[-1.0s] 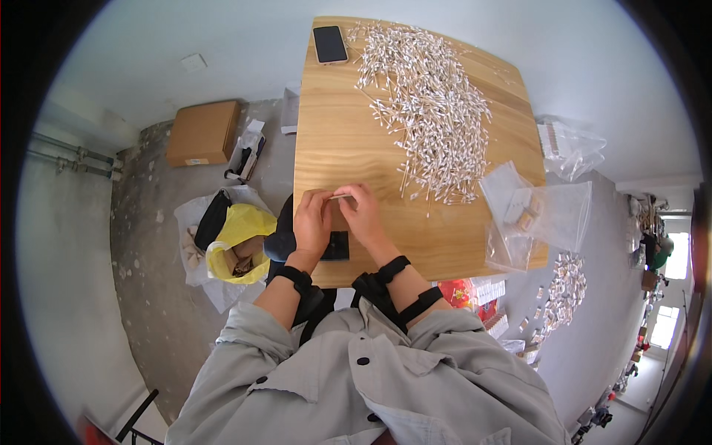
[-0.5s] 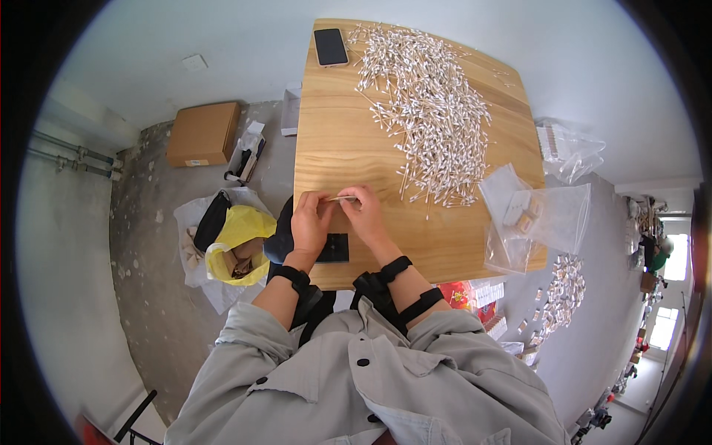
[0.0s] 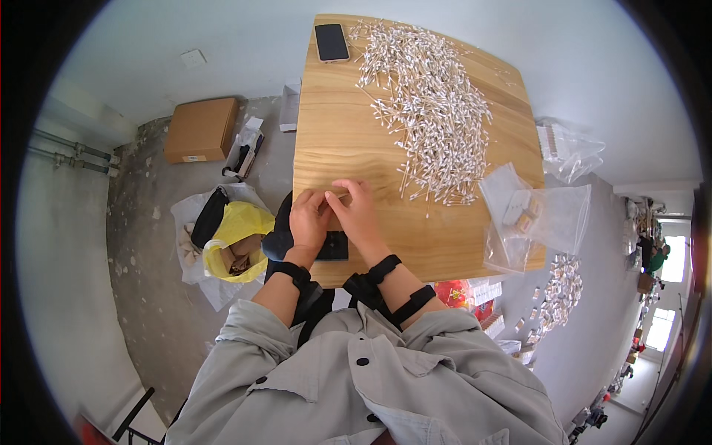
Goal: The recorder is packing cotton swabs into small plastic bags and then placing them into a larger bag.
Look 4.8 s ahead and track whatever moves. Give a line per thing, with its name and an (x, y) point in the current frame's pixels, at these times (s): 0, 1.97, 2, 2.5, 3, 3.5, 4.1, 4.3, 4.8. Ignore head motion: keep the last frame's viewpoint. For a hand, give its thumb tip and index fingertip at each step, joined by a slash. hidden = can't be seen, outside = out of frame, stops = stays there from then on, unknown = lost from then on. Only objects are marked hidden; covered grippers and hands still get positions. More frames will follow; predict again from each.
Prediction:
left hand: (331, 204)/(329, 198) (337, 201)/(331, 195) (338, 201)/(332, 194) (350, 203)/(340, 189) (350, 196)/(339, 193) (335, 198)/(330, 192) (330, 195)/(333, 198) (327, 193)/(331, 197) (323, 194)/(328, 198)
right hand: (330, 196)/(338, 186) (348, 200)/(346, 191) (347, 200)/(346, 192) (350, 201)/(349, 188) (347, 201)/(347, 192) (346, 199)/(349, 189) (353, 191)/(352, 188) (362, 189)/(360, 186) (359, 197)/(358, 194)

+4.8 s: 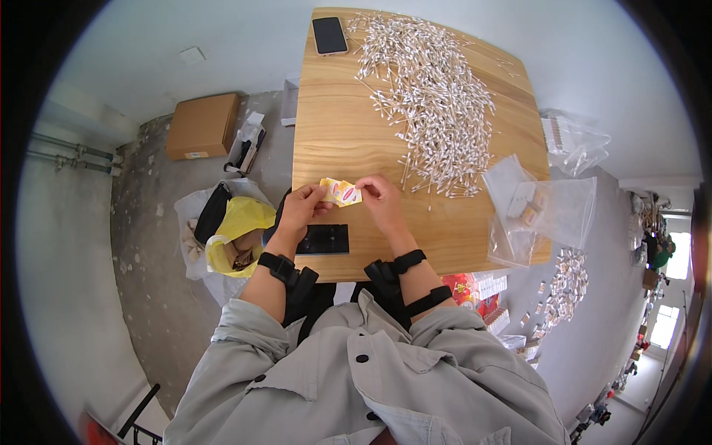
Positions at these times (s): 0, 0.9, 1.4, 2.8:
stack of small yellow and white label cards: (338, 191) (342, 184) (339, 192) (303, 165)
left hand: (323, 187)/(328, 190) (331, 190)/(328, 185) (335, 199)/(331, 188) (305, 163)/(290, 158)
right hand: (359, 189)/(358, 186) (346, 188)/(342, 180) (342, 196)/(339, 184) (400, 254)/(403, 244)

